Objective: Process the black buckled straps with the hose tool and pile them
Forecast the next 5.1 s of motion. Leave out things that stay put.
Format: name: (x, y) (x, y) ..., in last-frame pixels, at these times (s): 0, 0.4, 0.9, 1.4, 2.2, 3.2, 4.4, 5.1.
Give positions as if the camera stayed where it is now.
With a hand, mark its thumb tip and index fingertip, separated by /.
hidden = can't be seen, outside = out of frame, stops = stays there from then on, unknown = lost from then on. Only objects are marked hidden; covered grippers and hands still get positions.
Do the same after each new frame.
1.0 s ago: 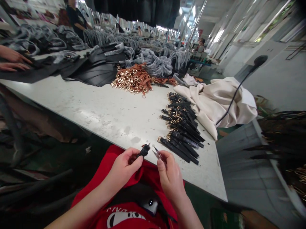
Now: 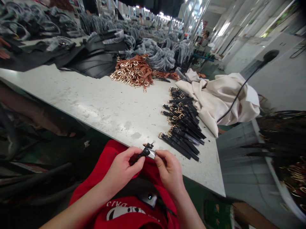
pink thread snips: (153, 155) (154, 154) (180, 155) (176, 150) (174, 155) (171, 150) (169, 154) (171, 154)
black buckled strap: (139, 156) (139, 155) (143, 166) (148, 160) (150, 158) (144, 148) (143, 151) (143, 152)
black buckled strap: (175, 146) (175, 146) (175, 146) (171, 143) (155, 149) (150, 145) (149, 148) (150, 148)
black buckled strap: hidden hidden hidden hidden (183, 145) (159, 147) (159, 151) (160, 151)
left hand: (144, 158)/(147, 158) (144, 157)/(146, 157) (150, 150)/(146, 153) (153, 149)/(154, 146) (159, 145)/(159, 146) (160, 148)/(155, 148) (158, 154)/(155, 152) (158, 155)/(155, 154)
right hand: (155, 157)/(153, 156) (155, 158)/(153, 155) (176, 155)/(174, 150) (177, 152)/(176, 149) (171, 155)/(170, 152) (172, 155)/(172, 151) (171, 158)/(169, 156) (173, 157)/(172, 157)

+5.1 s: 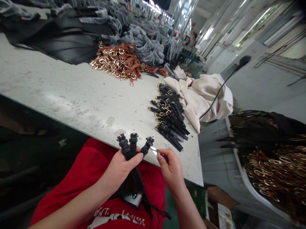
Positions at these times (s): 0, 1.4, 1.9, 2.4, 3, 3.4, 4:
pink thread snips: (157, 151) (152, 154) (174, 133) (166, 143) (157, 158) (162, 144) (186, 126)
black buckled strap: (126, 151) (129, 154) (129, 152) (142, 145) (139, 145) (146, 138) hidden
black buckled strap: (133, 148) (135, 150) (134, 148) (145, 142) (148, 138) (150, 135) hidden
black buckled strap: (145, 149) (145, 154) (139, 148) (150, 142) (149, 143) (153, 136) hidden
black buckled strap: hidden (170, 137) (170, 137) (162, 144) (154, 150) (157, 140) hidden
left hand: (143, 154)/(140, 153) (144, 158)/(141, 154) (142, 152)/(141, 151) (154, 144)/(152, 138) (155, 143)/(152, 143) (157, 139)/(159, 141) (164, 135)/(161, 139)
right hand: (159, 155)/(157, 155) (155, 156)/(153, 157) (174, 135)/(173, 133) (162, 144)/(163, 148) (146, 161)/(147, 150) (156, 148)/(154, 139) (181, 123)/(180, 125)

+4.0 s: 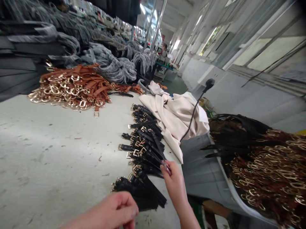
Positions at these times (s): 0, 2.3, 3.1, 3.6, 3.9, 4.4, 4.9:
pink thread snips: (167, 167) (177, 173) (193, 178) (170, 173) (164, 134) (165, 143) (166, 152)
black buckled strap: hidden (194, 188) (187, 192) (147, 189) (148, 179) stops
left hand: (138, 209)/(134, 215) (218, 194)/(210, 197) (208, 190)/(201, 191) (149, 178)/(147, 182) (133, 153)/(131, 153) (132, 151)/(132, 155) (158, 160)/(160, 164)
right hand: (161, 166)/(160, 165) (228, 178)/(212, 173) (216, 184)/(206, 183) (174, 176)/(166, 184) (163, 134)/(160, 135) unknown

